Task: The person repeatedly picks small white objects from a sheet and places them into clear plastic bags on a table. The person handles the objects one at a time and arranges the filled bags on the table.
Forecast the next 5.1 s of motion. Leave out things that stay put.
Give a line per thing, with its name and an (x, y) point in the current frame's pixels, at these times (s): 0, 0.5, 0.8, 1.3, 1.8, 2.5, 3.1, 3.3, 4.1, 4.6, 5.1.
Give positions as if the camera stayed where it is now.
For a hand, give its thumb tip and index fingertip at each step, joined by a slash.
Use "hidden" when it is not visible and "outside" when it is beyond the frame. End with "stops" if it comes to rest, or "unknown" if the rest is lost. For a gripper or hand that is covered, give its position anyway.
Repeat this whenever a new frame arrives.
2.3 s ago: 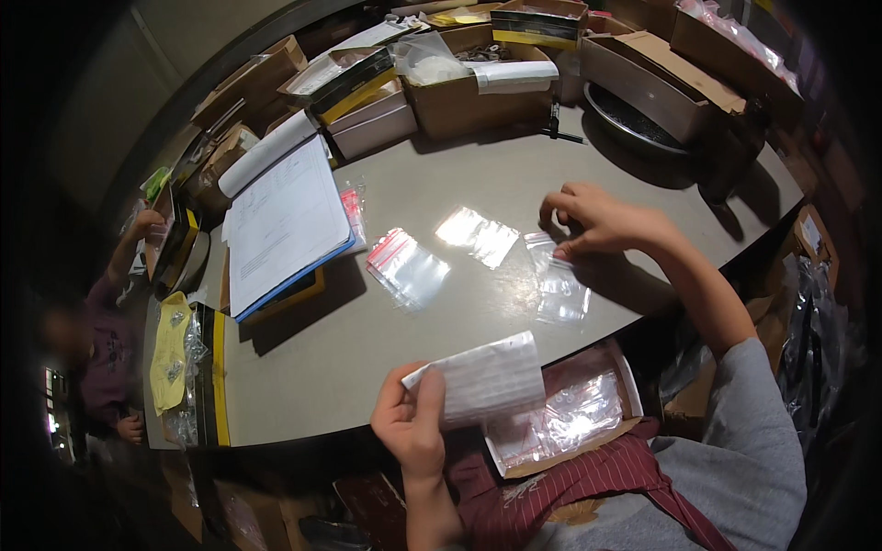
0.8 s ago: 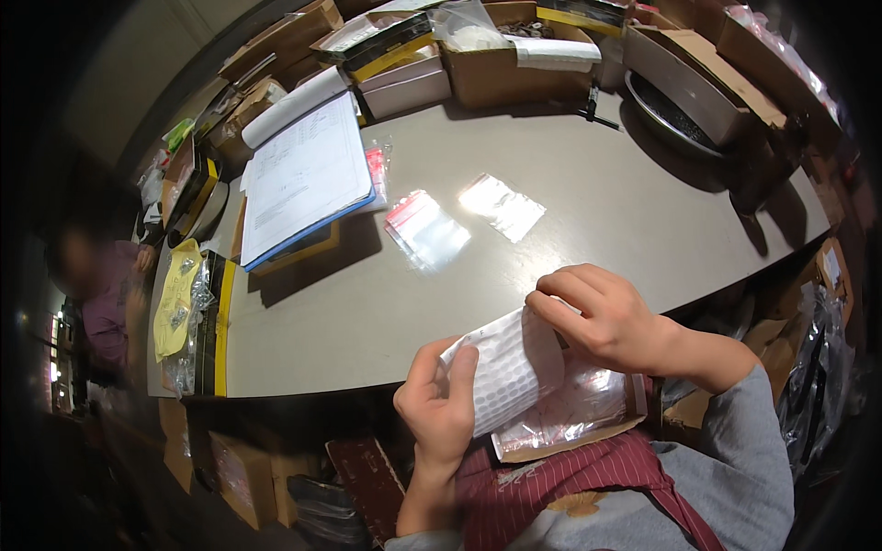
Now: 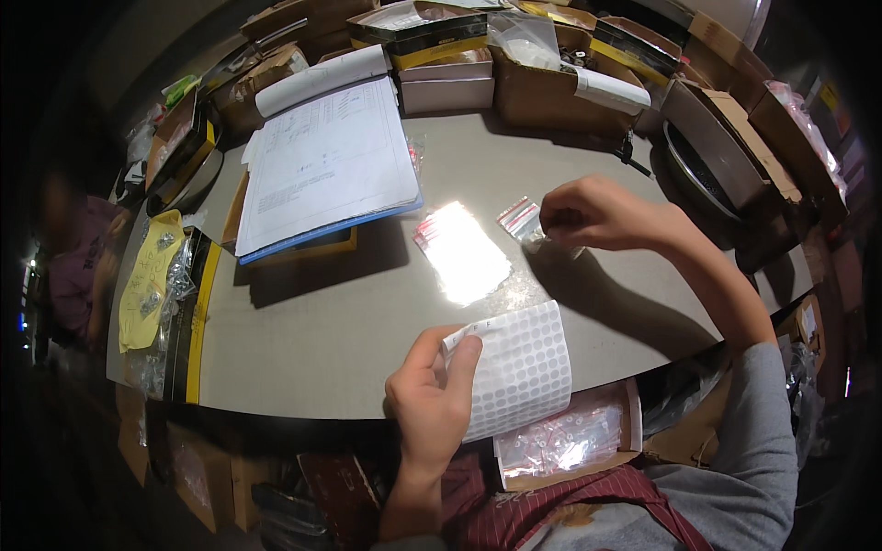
white sheet of round stickers: (513, 369) (512, 365) (511, 368) (523, 386) (560, 427) (562, 412) (556, 415) (558, 422) (582, 432) (581, 417) (528, 379)
small clear zip bag: (546, 237) (563, 239) (559, 261) (563, 269) (559, 324) (551, 340) (549, 341) (559, 347) hidden hidden hidden
small clear zip bag: (537, 231) (559, 236) (558, 258) (563, 266) (546, 274) (539, 280) (561, 257) (580, 261) hidden hidden hidden
small clear zip bag: (532, 227) (556, 235) (557, 257) (562, 266) (537, 275) (536, 277) (551, 256) (564, 256) (564, 256) (564, 256) (563, 264)
left hand: (471, 344)/(468, 337) (466, 345)/(462, 334) (463, 342)/(460, 331) (482, 373)/(481, 360) (548, 405)/(546, 390) (542, 387)/(551, 353) (538, 387)/(538, 375) (542, 398)/(541, 386) (549, 416)/(550, 409) (554, 389)/(544, 389) (475, 337)/(472, 339)
right hand: (559, 241)/(557, 230) (560, 234)/(572, 208) (565, 243)/(567, 232) (597, 260)/(594, 274) (563, 258)/(560, 252) (558, 262)/(552, 247) (584, 234)/(574, 228) (610, 251)/(588, 234) (619, 415)/(610, 394) (600, 396)/(597, 378) (578, 257)/(581, 249)

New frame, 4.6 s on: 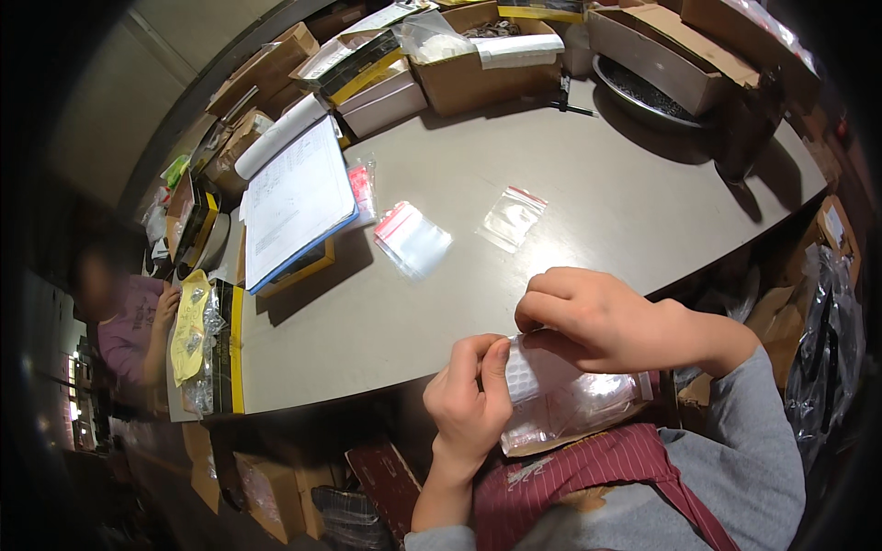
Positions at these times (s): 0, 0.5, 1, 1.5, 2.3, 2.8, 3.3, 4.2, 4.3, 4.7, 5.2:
white sheet of round stickers: (537, 366) (489, 339) (483, 338) (481, 335) (498, 368) (481, 415) (512, 418) (550, 430) (549, 430) (549, 435) (548, 427)
small clear zip bag: (511, 219) (504, 226) (478, 226) (478, 226) (503, 213) (576, 323) hidden hidden hidden hidden hidden
small clear zip bag: hidden hidden (404, 245) (428, 224) (503, 202) (568, 310) (577, 317) (563, 323) (563, 323) (558, 320) (545, 316)
stack of red-striped zip bags: (412, 240) (412, 240) (412, 240) (433, 241) (424, 258) stops
left hand: (502, 342)/(495, 344) (431, 310)/(433, 312) (436, 317)/(435, 317) (439, 316)/(433, 317) (441, 341)/(441, 339) (408, 380)/(415, 378) (458, 385)/(457, 380) (540, 382)/(539, 376) (540, 381)/(537, 378) (536, 378)/(542, 366) (529, 368)/(525, 360)
right hand: (558, 343)/(542, 325) (524, 216)/(529, 207) (441, 235)/(424, 220) (441, 204)/(445, 191) (517, 199)/(494, 182) (601, 311)/(545, 298) (587, 317)/(568, 311) (589, 336)/(574, 315) (588, 337)/(575, 317) (583, 343)/(575, 327) (576, 316)/(566, 300)

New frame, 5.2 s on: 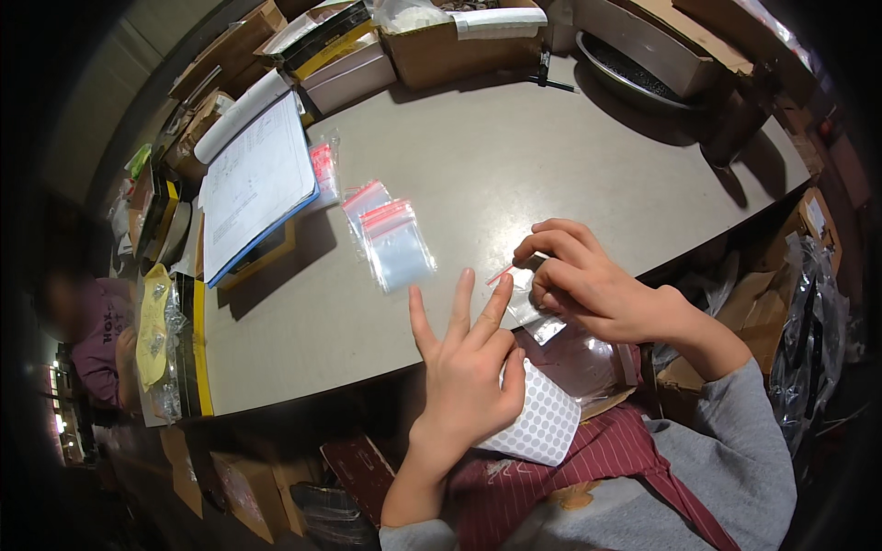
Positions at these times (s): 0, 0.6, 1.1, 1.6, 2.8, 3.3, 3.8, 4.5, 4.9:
white sheet of round stickers: (532, 419) (472, 430) (440, 410) (474, 401) (527, 356) (495, 340) (498, 339) (490, 334) (487, 339)
small clear zip bag: (526, 300) (551, 319) (544, 321) (544, 321) hidden hidden hidden hidden hidden
stack of red-striped zip bags: (391, 240) (391, 240) (402, 234) (410, 228) (403, 232) stops
small clear zip bag: hidden hidden hidden (522, 214) (531, 209) (510, 206) (493, 205) (500, 186) (492, 173)
left hand: (509, 356)/(504, 348) (396, 391)/(409, 381) (359, 378)/(372, 373) (404, 372)/(408, 368) (480, 320)/(479, 306) (431, 306)/(435, 297) (435, 311)/(436, 301) (426, 307)/(430, 298) (422, 305)/(425, 296)
right hand: (558, 300)/(547, 283) (564, 329)/(521, 286) (471, 307)/(445, 221) (543, 276)/(536, 204) (531, 316)/(520, 307) (549, 200)/(554, 188) (503, 199)/(500, 187) (489, 177)/(495, 172) (487, 169)/(492, 173)

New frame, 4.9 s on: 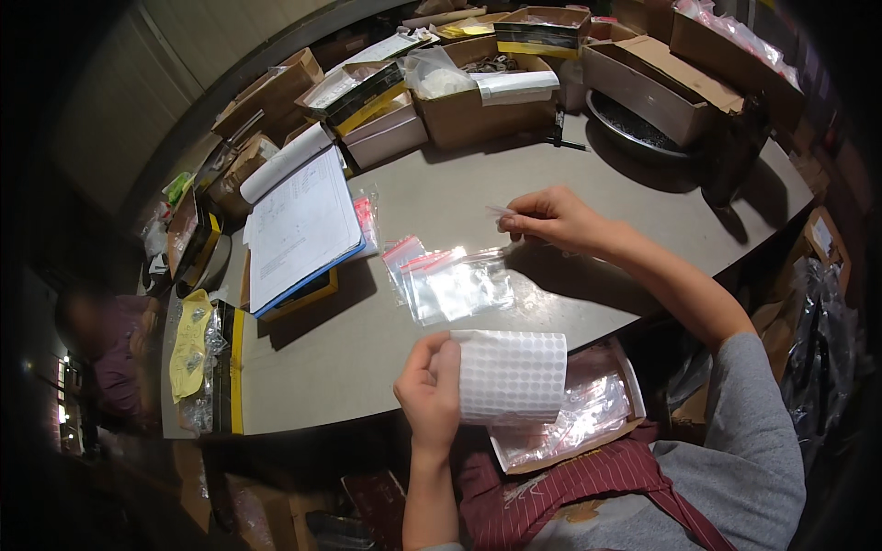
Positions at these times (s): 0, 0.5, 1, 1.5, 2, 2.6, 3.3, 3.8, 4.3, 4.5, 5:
white sheet of round stickers: (507, 376) (504, 378) (503, 379) (476, 421) (519, 412) (456, 367) (506, 408) (507, 423) (510, 419) (516, 417) (522, 408)
small clear zip bag: (513, 231) (522, 236) (549, 208) (588, 367) hidden hidden hidden hidden hidden hidden hidden
left hand: (451, 346)/(454, 338) (449, 345)/(453, 338) (442, 359)/(446, 348) (405, 409)/(409, 396) (450, 416)/(449, 401) (422, 384)/(415, 362) (490, 430)/(474, 413) (493, 424)/(476, 403) (492, 420)/(486, 401) (491, 417)/(485, 405) (496, 409)/(492, 396)
right hand: (508, 227)/(513, 230) (512, 233)/(517, 228) (538, 211)/(525, 205) (613, 360)/(603, 346) (576, 407)/(552, 369) (527, 330)/(516, 332) (529, 397)/(516, 352) (540, 391)/(522, 372) (540, 399)/(528, 380) (537, 400)/(526, 377) (547, 388)/(543, 374)

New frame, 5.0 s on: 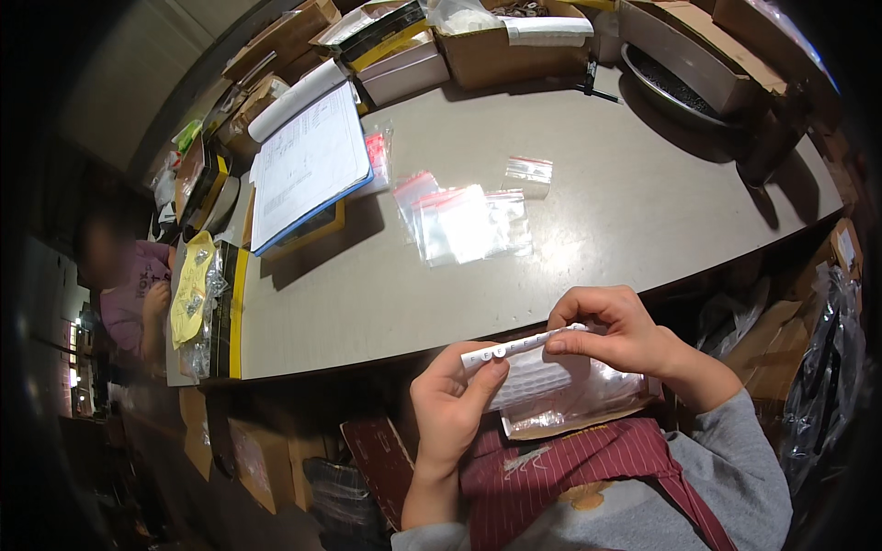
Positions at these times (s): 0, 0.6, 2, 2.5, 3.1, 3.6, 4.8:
white sheet of round stickers: (529, 366) (518, 324) (515, 316) (514, 315) (515, 317) (510, 317) (514, 324)
small clear zip bag: (526, 185) (526, 185) (526, 185) (526, 185) (526, 185) hidden (565, 191)
small clear zip bag: (506, 223) (506, 223) (475, 225) (498, 218) hidden hidden (535, 195)
small clear zip bag: hidden hidden hidden hidden (455, 210) (470, 212) (516, 222)
left hand: (502, 365)/(498, 349) (489, 309)/(488, 297) (490, 313)/(484, 303) (491, 313)/(484, 302) (484, 310)/(482, 300) (480, 305)/(478, 300) (476, 323)/(475, 313)
right hand: (558, 347)/(556, 331) (558, 302)/(547, 283) (487, 230)/(486, 211) (486, 198)/(496, 170) (493, 203)/(506, 194) (480, 201)/(488, 193) (556, 194)/(563, 188)

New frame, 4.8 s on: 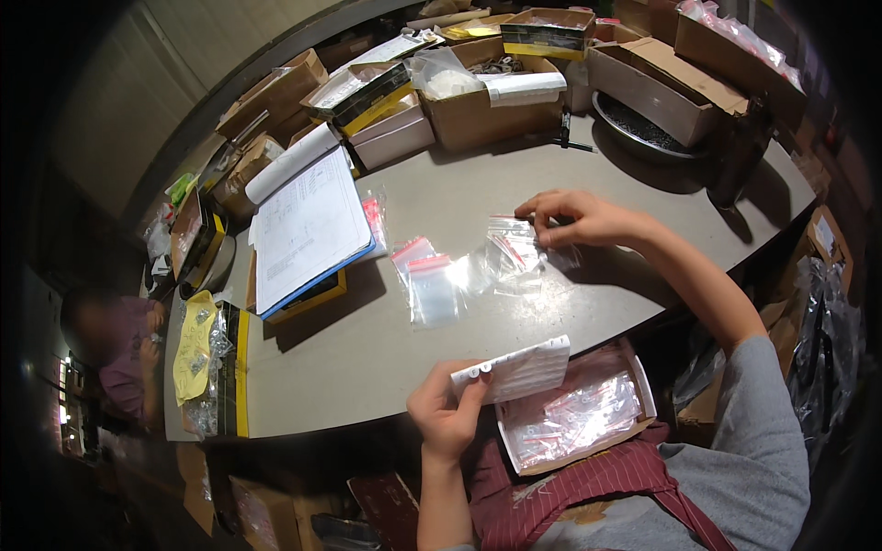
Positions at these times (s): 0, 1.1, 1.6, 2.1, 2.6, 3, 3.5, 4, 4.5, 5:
white sheet of round stickers: (515, 372) (535, 422) (494, 452) (541, 427) (515, 417) (491, 400) (478, 378) stops
small clear zip bag: (551, 245) (593, 300) (604, 363) hidden hidden hidden hidden hidden hidden hidden
small clear zip bag: (524, 251) (578, 297) (592, 366) hidden hidden hidden hidden hidden hidden hidden
small clear zip bag: (499, 262) (499, 262) (499, 262) (499, 262) (499, 262) (499, 262) (502, 243) (521, 182) stops
small clear zip bag: (495, 263) (495, 263) (495, 263) (495, 263) (495, 263) (495, 263) (511, 261) (519, 232) (519, 227) (578, 206)
small clear zip bag: (491, 264) (491, 264) (491, 264) (491, 264) (491, 264) (491, 264) (494, 267) (492, 238) stops
left hand: (480, 375)/(479, 366) (515, 398)/(502, 384) (456, 440)/(454, 425) (509, 413)/(502, 403) (484, 394)/(481, 386) (452, 396)/(450, 387) (442, 370)/(438, 365) (440, 372)/(438, 360) (441, 367)/(445, 350) (437, 363)/(449, 345)
right hand: (542, 248)/(548, 241) (620, 306)/(611, 287) (628, 366)/(599, 353) (571, 396)/(550, 375) (545, 383)/(537, 366) (547, 261)/(548, 254) (519, 232)/(542, 220) (546, 204)/(546, 189) (525, 222)/(528, 204) (590, 204)/(601, 192)

